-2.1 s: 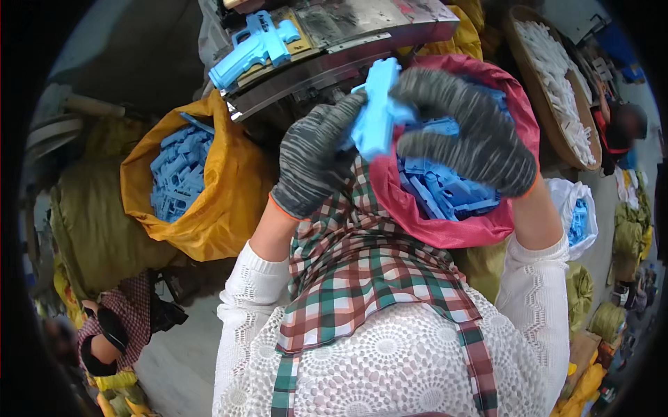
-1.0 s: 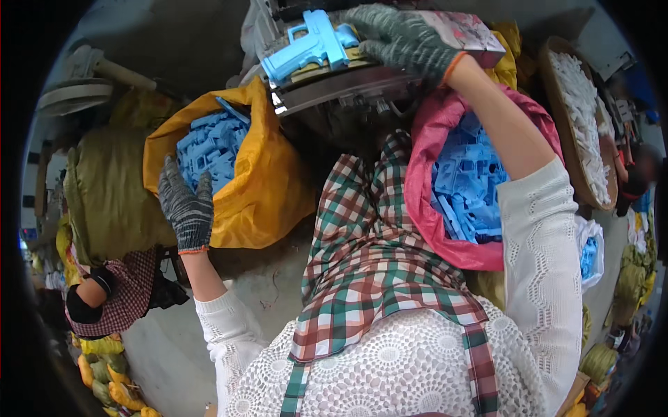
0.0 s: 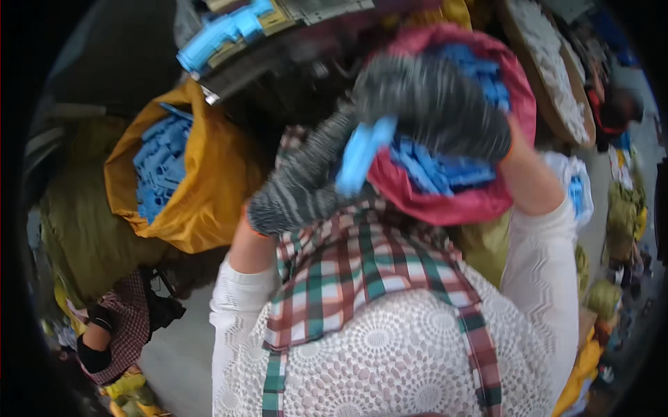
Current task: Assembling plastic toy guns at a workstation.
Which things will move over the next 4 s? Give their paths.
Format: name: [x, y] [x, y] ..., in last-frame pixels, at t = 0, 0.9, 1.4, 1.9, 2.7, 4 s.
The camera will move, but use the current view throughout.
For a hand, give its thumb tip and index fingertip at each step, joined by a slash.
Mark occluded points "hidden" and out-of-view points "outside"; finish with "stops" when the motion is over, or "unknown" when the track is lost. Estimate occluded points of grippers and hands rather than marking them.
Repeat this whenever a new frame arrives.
light blue plastic toy gun: [227, 31] [238, 18] hidden hidden hidden hidden
light blue plastic toy gun: [363, 150] [290, 14] [234, 28] [229, 36] [229, 36] hidden
light blue plastic toy gun: hidden hidden hidden hidden [305, 155] [237, 20]
left hand: [364, 184]/[348, 113] [231, 61]/[216, 30] [178, 181]/[147, 162] [291, 176]/[281, 148] [277, 130]/[290, 126] [180, 170]/[149, 150]
right hand: [392, 117]/[371, 107] [350, 28]/outside [291, 16]/outside [392, 114]/[392, 110] [364, 153]/[357, 80] [288, 8]/outside

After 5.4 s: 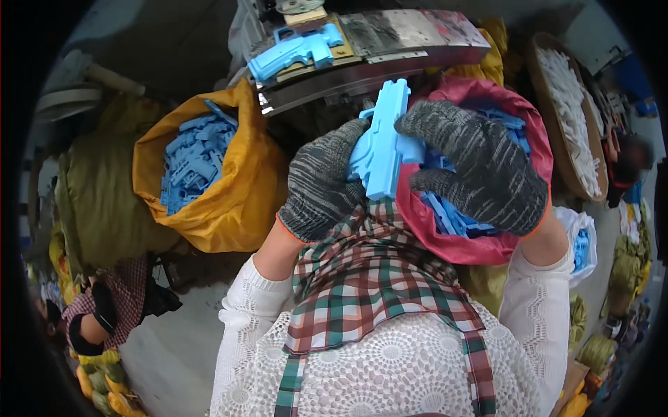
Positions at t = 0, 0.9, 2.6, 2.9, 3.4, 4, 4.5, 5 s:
light blue plastic toy gun: [297, 51] [194, 111] hidden hidden hidden hidden hidden hidden
light blue plastic toy gun: [383, 144] [308, 39] [291, 49] [300, 43] [186, 130] hidden hidden hidden
light blue plastic toy gun: hidden hidden [383, 124] [390, 113] [312, 50] [300, 43] stops
light blue plastic toy gun: hidden hidden hidden hidden hidden hidden [395, 183] [370, 131]
left hand: [373, 178]/[369, 118] [205, 146]/[174, 126] [320, 134]/[323, 115] [284, 56]/[261, 27] [197, 155]/[158, 141] [303, 208]/[306, 173] [387, 210]/[384, 157] [350, 166]/[347, 115]
right hand: [423, 167]/[407, 125] [343, 53]/[330, 22] [432, 146]/[423, 109] [435, 138]/[428, 93] [344, 61]/[332, 29] [447, 150]/[431, 133] [433, 167]/[417, 138] [405, 159]/[395, 123]

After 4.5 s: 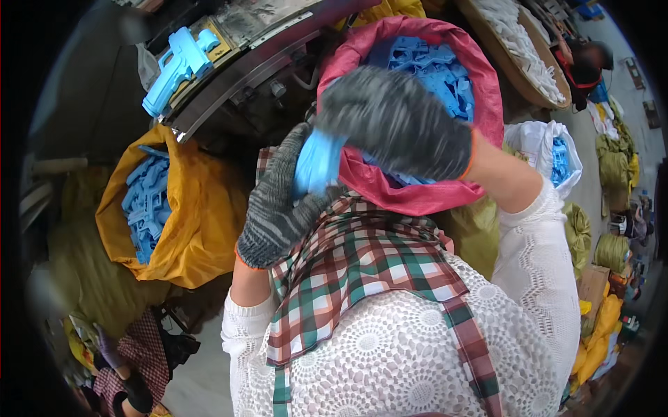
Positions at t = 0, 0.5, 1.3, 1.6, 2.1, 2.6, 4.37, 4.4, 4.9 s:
light blue plastic toy gun: [182, 65] [182, 65] [172, 105] hidden hidden hidden hidden hidden hidden
light blue plastic toy gun: [319, 162] [274, 120] [231, 53] [189, 62] [183, 63] [183, 63] [177, 72] [166, 88] hidden
light blue plastic toy gun: hidden hidden hidden hidden hidden hidden [225, 60] [214, 64] [179, 70]
left hand: [324, 192]/[302, 139] [274, 160]/[250, 112] [169, 148]/[145, 126] [133, 241]/[101, 231] [211, 225]/[195, 189] [239, 222]/[226, 188] [172, 112]/[151, 88] [169, 127]/[144, 108] [158, 210]/[124, 199]
right hand: [351, 130]/[320, 107] [315, 134]/[287, 103] [285, 57]/[258, 20] [223, 51]/[201, 36] [397, 74]/[389, 59] [405, 72]/[394, 56] [292, 62]/[263, 29] [280, 58]/[250, 29] [278, 42]/[267, 34]

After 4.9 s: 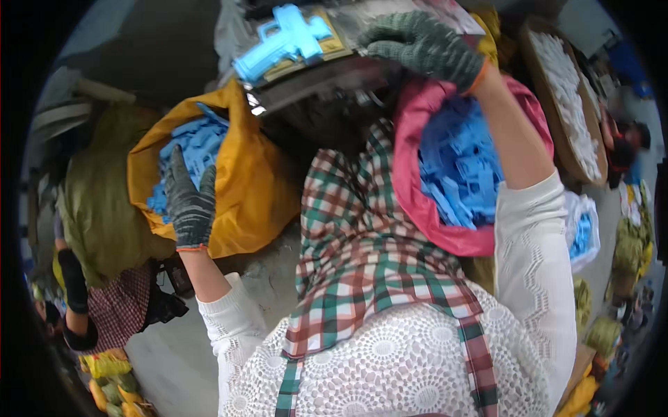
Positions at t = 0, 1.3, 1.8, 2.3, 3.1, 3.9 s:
light blue plastic toy gun: hidden [345, 138] [359, 67] [285, 42] [280, 45] [280, 45]
light blue plastic toy gun: hidden hidden hidden hidden [432, 143] [406, 110]
left hand: [205, 168]/[174, 145] [322, 160]/[305, 116] [273, 65]/[255, 33] [179, 179]/[141, 166] [327, 177]/[327, 140] [356, 119]/[366, 109]
right hand: [382, 56]/[372, 45] [388, 158]/[369, 132] [408, 91]/[400, 50] [322, 40]/[306, 17] [464, 156]/[446, 131] [455, 143]/[444, 105]

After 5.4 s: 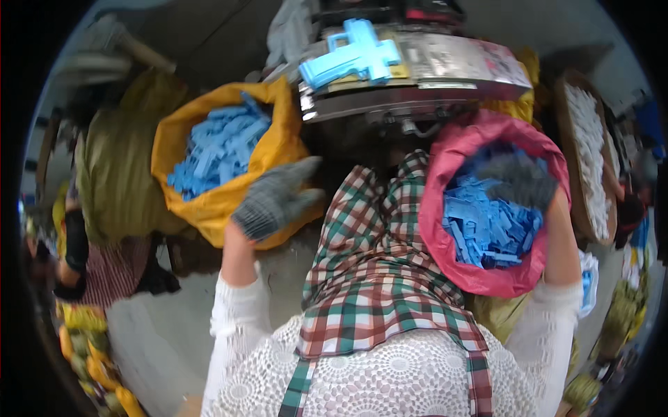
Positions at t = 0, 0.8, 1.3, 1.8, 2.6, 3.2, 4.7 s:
light blue plastic toy gun: [353, 57] [353, 57] [353, 57] [353, 57] [223, 141] hidden hidden
light blue plastic toy gun: hidden hidden [491, 164] [425, 154] [356, 57] [351, 51] [273, 87]
left hand: [314, 191]/[311, 156] [390, 228]/[398, 195] [408, 216]/[423, 175] [385, 168]/[385, 138] [218, 157]/[189, 133] [306, 202]/[312, 170] [257, 128]/[232, 100]
right hand: [491, 196]/[483, 168] [489, 207]/[494, 174] [513, 163]/[509, 147] [461, 196]/[453, 156] [389, 65]/[376, 41] [494, 226]/[498, 198] [409, 87]/[400, 55]

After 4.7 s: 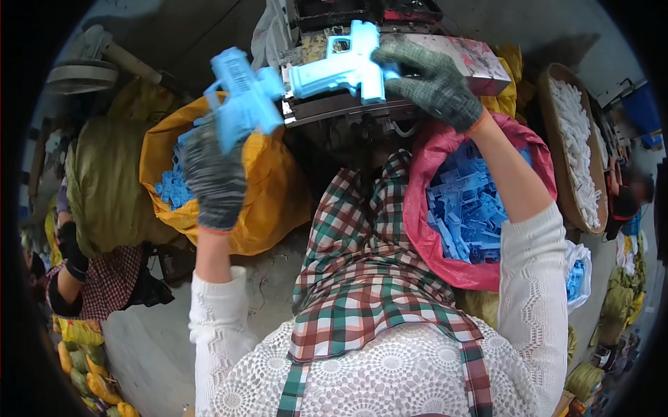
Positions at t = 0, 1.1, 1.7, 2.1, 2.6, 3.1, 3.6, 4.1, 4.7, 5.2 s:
light blue plastic toy gun: [350, 68] [326, 66] [326, 66] [335, 63] [192, 129] hidden hidden hidden hidden hidden
light blue plastic toy gun: hidden [472, 171] [410, 140] [423, 114] [333, 66] [325, 75] [325, 75] [325, 75] [325, 75] [328, 56]
light blue plastic toy gun: hidden hidden hidden hidden hidden hidden hidden [501, 172] [441, 272] [446, 166]
left hand: [232, 142]/[205, 115] [345, 205]/[352, 172] [362, 159]/[361, 115] [321, 78]/[298, 36] [188, 160]/[156, 140] [256, 213]/[212, 141] [274, 385]/[252, 336] [261, 365]/[246, 313] [142, 337]/[93, 284] [315, 85]/[299, 49]
right hand: [380, 87]/[369, 56] [477, 173]/[472, 158] [439, 179]/[437, 139] [455, 147]/[458, 104] [370, 77]/[355, 48] [467, 150]/[464, 138] [456, 171]/[457, 154] [530, 177]/[533, 159] [470, 281]/[453, 264] [480, 199]/[480, 177]

